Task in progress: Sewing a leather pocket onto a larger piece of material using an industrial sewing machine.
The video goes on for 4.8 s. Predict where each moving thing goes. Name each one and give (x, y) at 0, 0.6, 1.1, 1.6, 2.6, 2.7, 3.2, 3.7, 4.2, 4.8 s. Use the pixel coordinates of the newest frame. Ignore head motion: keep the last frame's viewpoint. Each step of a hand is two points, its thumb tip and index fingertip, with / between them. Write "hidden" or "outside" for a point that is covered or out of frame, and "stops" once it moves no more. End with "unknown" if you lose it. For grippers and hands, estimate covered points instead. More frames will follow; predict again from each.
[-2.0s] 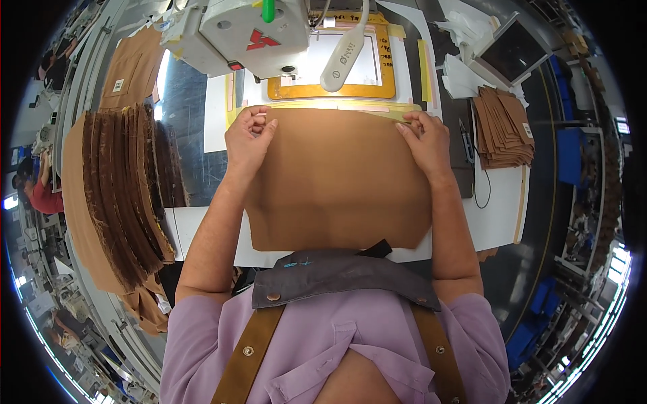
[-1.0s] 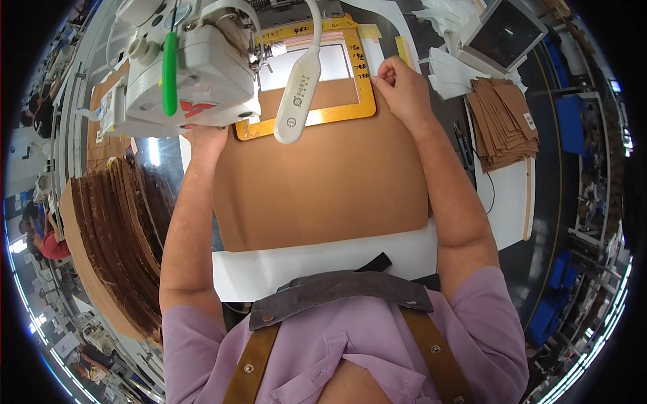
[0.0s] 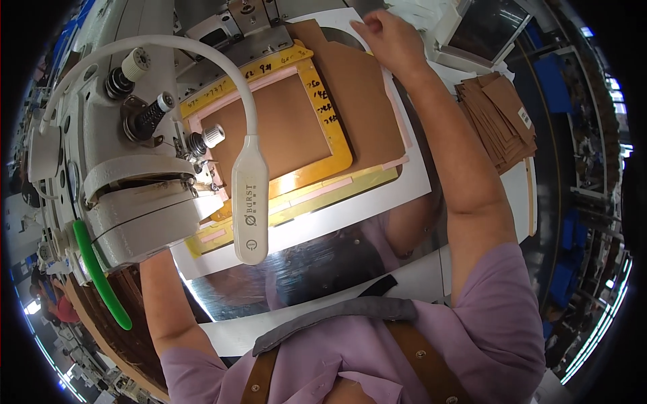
large brown fabric panel: (293, 126) (292, 121) (276, 119) (293, 125) (278, 107) (278, 109) (266, 108) (266, 114) stops
left hand: (166, 201)/(164, 192) (224, 229)/(203, 205) (232, 247)/(207, 221) (235, 239)/(204, 218) (226, 236)/(204, 215) (225, 237)/(203, 217) (216, 237)/(200, 216) (218, 236)/(201, 216) (219, 236)/(202, 217) (210, 237)/(196, 220)
right hand: (350, 25)/(365, 19) (370, 47)/(377, 39) (378, 165)/(377, 130) (386, 177)/(385, 141) (391, 168)/(393, 146) (391, 170)/(395, 147) (378, 173)/(382, 147) (385, 169)/(389, 145) (389, 166)/(390, 143) (394, 172)/(396, 155)

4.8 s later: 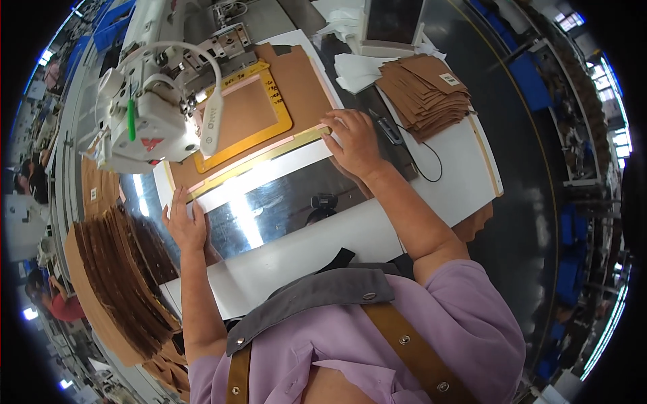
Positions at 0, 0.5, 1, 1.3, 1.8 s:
brown pocket piece with white label: (435, 78) (433, 76) (333, 125) (294, 170) (288, 158)
left hand: (194, 204)/(185, 189) (198, 210)/(189, 197) (271, 179)/(271, 168) (275, 192)/(274, 181) (263, 192)/(263, 189)
right hand: (329, 135)/(327, 120) (448, 94)/(451, 88) (325, 161)/(324, 152) (270, 155)/(265, 137) (249, 134)/(252, 132)

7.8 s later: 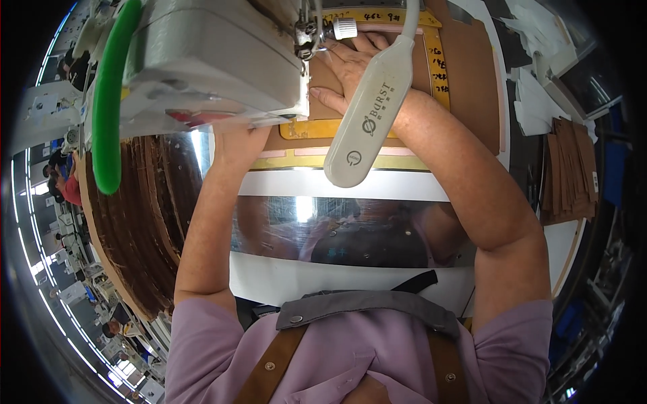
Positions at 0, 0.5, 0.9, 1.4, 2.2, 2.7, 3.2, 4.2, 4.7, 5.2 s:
large brown fabric panel: (369, 86) (369, 86) (369, 86) (369, 86) (367, 88) (371, 93) (370, 111) (369, 142) stops
brown pocket piece with white label: (369, 76) (366, 87) (364, 86) (365, 84) (365, 84) (370, 89) (365, 109) (368, 147) (359, 149) (373, 150)
yellow rectangular template frame: (364, 73) (364, 73) (364, 73) (364, 73) (365, 80) (369, 85) (369, 103) (370, 139) (364, 138) (371, 137)
left hand: (270, 114)/(269, 99) (336, 150)/(318, 115) (332, 143)/(317, 119) (332, 145)/(318, 113) (368, 163)/(341, 118) (373, 175)/(341, 128) (366, 201)/(340, 153) (357, 235)/(341, 192) (322, 144)/(321, 115) (325, 150)/(317, 115)
right hand: (318, 91)/(318, 52) (328, 95)/(329, 49) (330, 102)/(329, 49) (330, 92)/(330, 49) (332, 87)/(330, 51) (334, 96)/(334, 57) (335, 100)/(333, 73) (341, 146)/(334, 113) (337, 147)/(329, 112) (395, 147)/(404, 109)

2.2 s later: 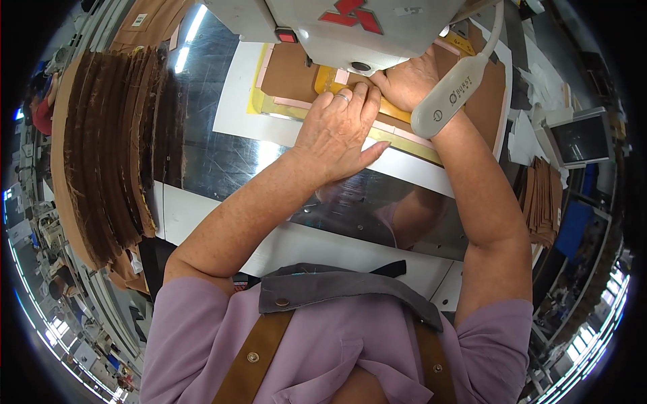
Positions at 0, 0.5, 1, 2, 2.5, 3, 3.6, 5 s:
large brown fabric panel: (387, 81) (390, 86) (386, 100) (378, 127) (376, 130) (380, 129) (378, 129) (338, 117)
brown pocket piece with white label: (392, 76) (395, 82) (390, 96) (382, 129) (376, 127) (387, 132) (384, 129) (335, 114)
yellow rectangular template frame: (389, 73) (392, 78) (389, 93) (381, 125) (376, 122) (382, 124) (379, 125) (334, 110)
left hand: (379, 142)/(369, 95) (380, 155)/(365, 104) (367, 177)/(360, 125) (351, 207)/(350, 160) (343, 112)/(353, 86) (344, 118)/(348, 85) (343, 119)/(347, 87) (288, 102)/(291, 72)
right hand: (363, 68)/(371, 37) (363, 76)/(372, 43) (368, 78)/(372, 56) (358, 120)/(363, 89) (355, 119)/(361, 86) (405, 136)/(424, 107) (404, 137)/(422, 105) (357, 120)/(376, 89)

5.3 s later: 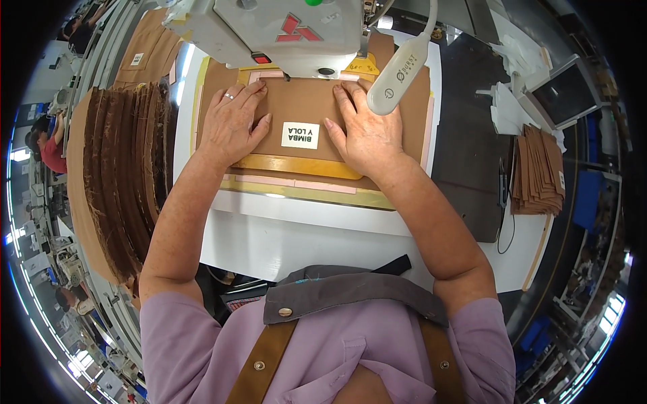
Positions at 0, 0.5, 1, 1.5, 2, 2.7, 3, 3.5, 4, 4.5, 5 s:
large brown fabric panel: (311, 121) (290, 119) (284, 121) stops
brown pocket piece with white label: (303, 118) (280, 117) stops
yellow rectangular template frame: (305, 116) (282, 116) (277, 119) stops
left hand: (263, 116)/(263, 90) (254, 114)/(245, 90) (310, 116)/(323, 89) (316, 119)/(326, 91) (318, 124)/(328, 92) stops
right hand: (330, 121)/(342, 89) (316, 122)/(329, 92) (325, 135)/(327, 107) (323, 175)/(325, 163) (329, 172)/(326, 157) (329, 169)/(325, 158) (328, 168)/(323, 158) (327, 169)/(324, 159) (366, 90)/(377, 80) (360, 79)/(378, 76) (368, 79)/(382, 69)

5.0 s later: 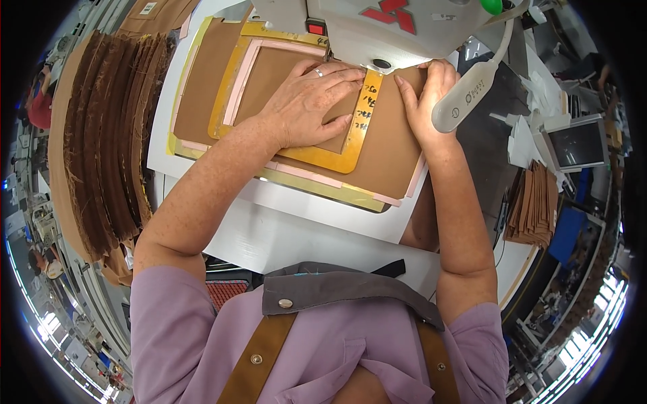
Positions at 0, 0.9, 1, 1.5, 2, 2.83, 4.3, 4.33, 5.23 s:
large brown fabric panel: (301, 106) (301, 106) (301, 106) (302, 105) (304, 96) (315, 58) (342, 52) (347, 52) (400, 69)
brown pocket piece with white label: (297, 99) (295, 99) (296, 99) (296, 99) (300, 90) (310, 51) (341, 52) (346, 51) (409, 62)
yellow rectangular template frame: (294, 98) (294, 98) (294, 98) (293, 98) (296, 88) (308, 49) (341, 40) (346, 40) (402, 60)
left hand: (342, 116)/(361, 84) (339, 114)/(357, 83) (340, 115)/(356, 84) (341, 113)/(357, 85) (342, 106)/(351, 86) (331, 105)/(350, 85) (282, 98)/(282, 65) (288, 100)/(287, 67) (348, 122)/(350, 85)
right hand: (402, 79)/(418, 73) (342, 163)/(344, 152) (342, 163)/(344, 152) (342, 163)/(344, 153) (348, 150)/(347, 140) (362, 111)/(363, 90) (388, 106)/(392, 90) (394, 109)/(397, 94) (449, 128)/(450, 114)

